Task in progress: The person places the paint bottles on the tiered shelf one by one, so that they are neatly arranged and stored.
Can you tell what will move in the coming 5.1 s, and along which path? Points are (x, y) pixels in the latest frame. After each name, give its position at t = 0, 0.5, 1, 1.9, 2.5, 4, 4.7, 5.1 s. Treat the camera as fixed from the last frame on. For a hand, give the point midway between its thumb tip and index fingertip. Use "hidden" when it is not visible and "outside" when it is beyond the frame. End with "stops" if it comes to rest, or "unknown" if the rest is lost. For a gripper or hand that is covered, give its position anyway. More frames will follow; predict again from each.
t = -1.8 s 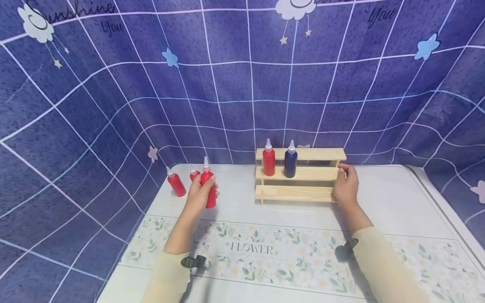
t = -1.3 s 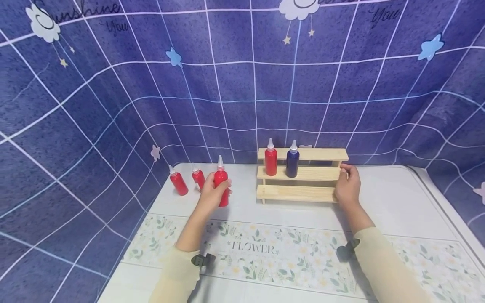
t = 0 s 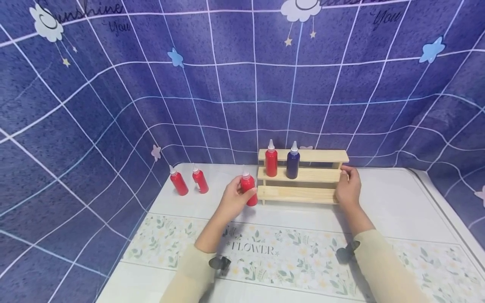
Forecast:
large red paint bottle: (249, 189) (254, 189) (262, 192) (275, 190) (279, 192) (304, 188) (311, 183) (314, 180)
left hand: (249, 183) (255, 184) (263, 187) (273, 186) (278, 186) (305, 183) (312, 178) (314, 175)

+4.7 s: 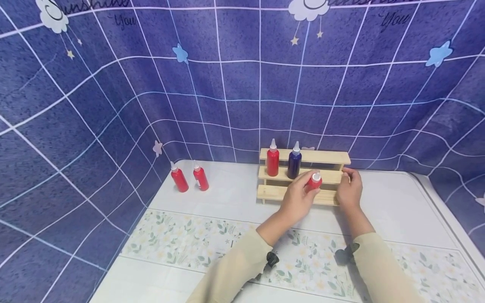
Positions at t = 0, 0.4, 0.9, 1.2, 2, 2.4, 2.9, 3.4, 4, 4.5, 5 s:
large red paint bottle: (313, 184) (315, 181) (318, 178) (320, 176) (320, 166) stops
left hand: (314, 179) (316, 176) (319, 174) (319, 171) (316, 163) (315, 163) (313, 163) (312, 165) (312, 165) stops

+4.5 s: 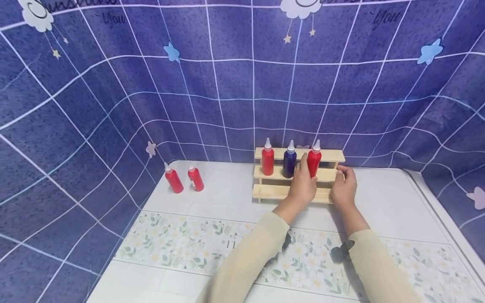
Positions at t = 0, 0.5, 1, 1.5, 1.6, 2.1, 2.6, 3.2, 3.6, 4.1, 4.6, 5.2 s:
left hand: (305, 164) (305, 167) (305, 173) (304, 179) (304, 179) (302, 182) (302, 184) (305, 184) (310, 190) (309, 192) (305, 192) (303, 194)

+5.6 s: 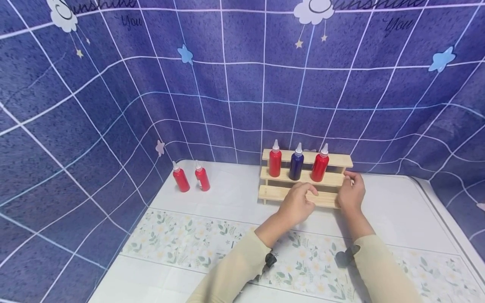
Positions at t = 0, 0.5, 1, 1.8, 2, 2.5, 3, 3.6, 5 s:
left hand: (308, 200) (303, 200) (294, 198) (279, 190) (274, 187) (258, 182) (234, 174) (215, 172) (197, 169)

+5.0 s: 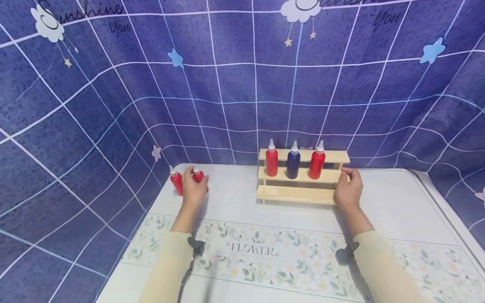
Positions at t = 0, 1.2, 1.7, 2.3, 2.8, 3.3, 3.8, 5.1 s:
small red paint bottle: (199, 178) (204, 182) (209, 182) (216, 185) (219, 185) (225, 182) (231, 183) (238, 187)
left hand: (194, 172) (198, 177) (204, 175) (210, 176) (214, 176) (221, 173) (226, 174) (234, 178)

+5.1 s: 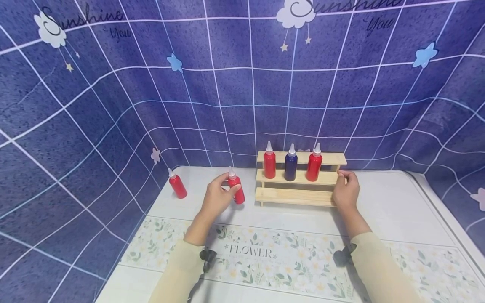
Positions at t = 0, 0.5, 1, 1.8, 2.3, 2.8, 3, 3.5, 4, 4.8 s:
small red paint bottle: (236, 189) (237, 189) (236, 189) (241, 188) (247, 187) (254, 187) (256, 187) (260, 187) (263, 187) (272, 185)
left hand: (232, 180) (232, 180) (233, 181) (238, 181) (244, 181) (251, 180) (253, 179) (256, 180) (260, 180) (269, 180)

